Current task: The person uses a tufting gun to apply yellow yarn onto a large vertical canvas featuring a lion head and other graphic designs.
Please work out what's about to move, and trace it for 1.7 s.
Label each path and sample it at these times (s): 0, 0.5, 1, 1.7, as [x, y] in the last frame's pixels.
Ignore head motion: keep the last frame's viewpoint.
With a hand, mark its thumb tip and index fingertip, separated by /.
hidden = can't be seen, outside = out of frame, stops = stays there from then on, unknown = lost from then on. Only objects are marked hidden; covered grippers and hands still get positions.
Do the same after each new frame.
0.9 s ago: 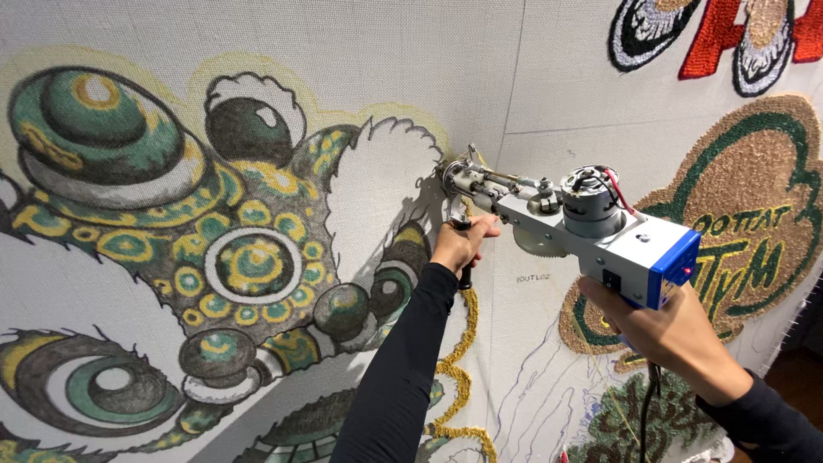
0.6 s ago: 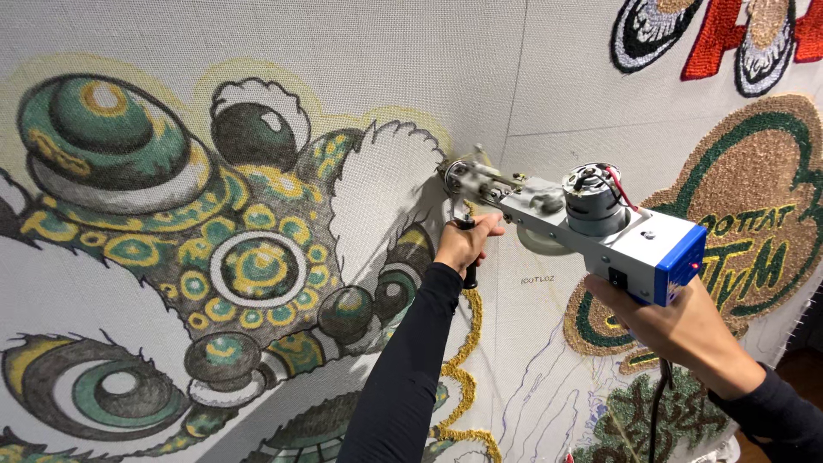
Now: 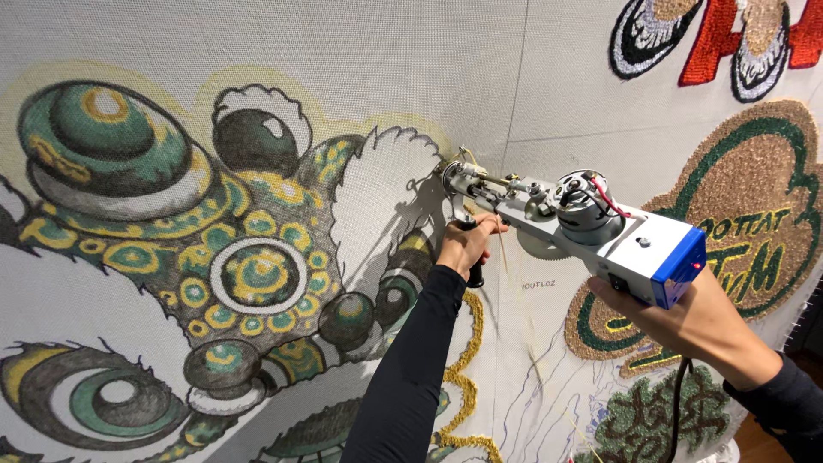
white and blue tufting gun: [585, 238] [592, 240] [674, 260] [764, 414]
left hand: [495, 218]/[501, 220] [499, 218]/[506, 224] [533, 260]/[539, 256] [581, 427]/[587, 420]
right hand: [592, 286]/[601, 244] [601, 294]/[608, 257] [692, 323]/[675, 306] outside

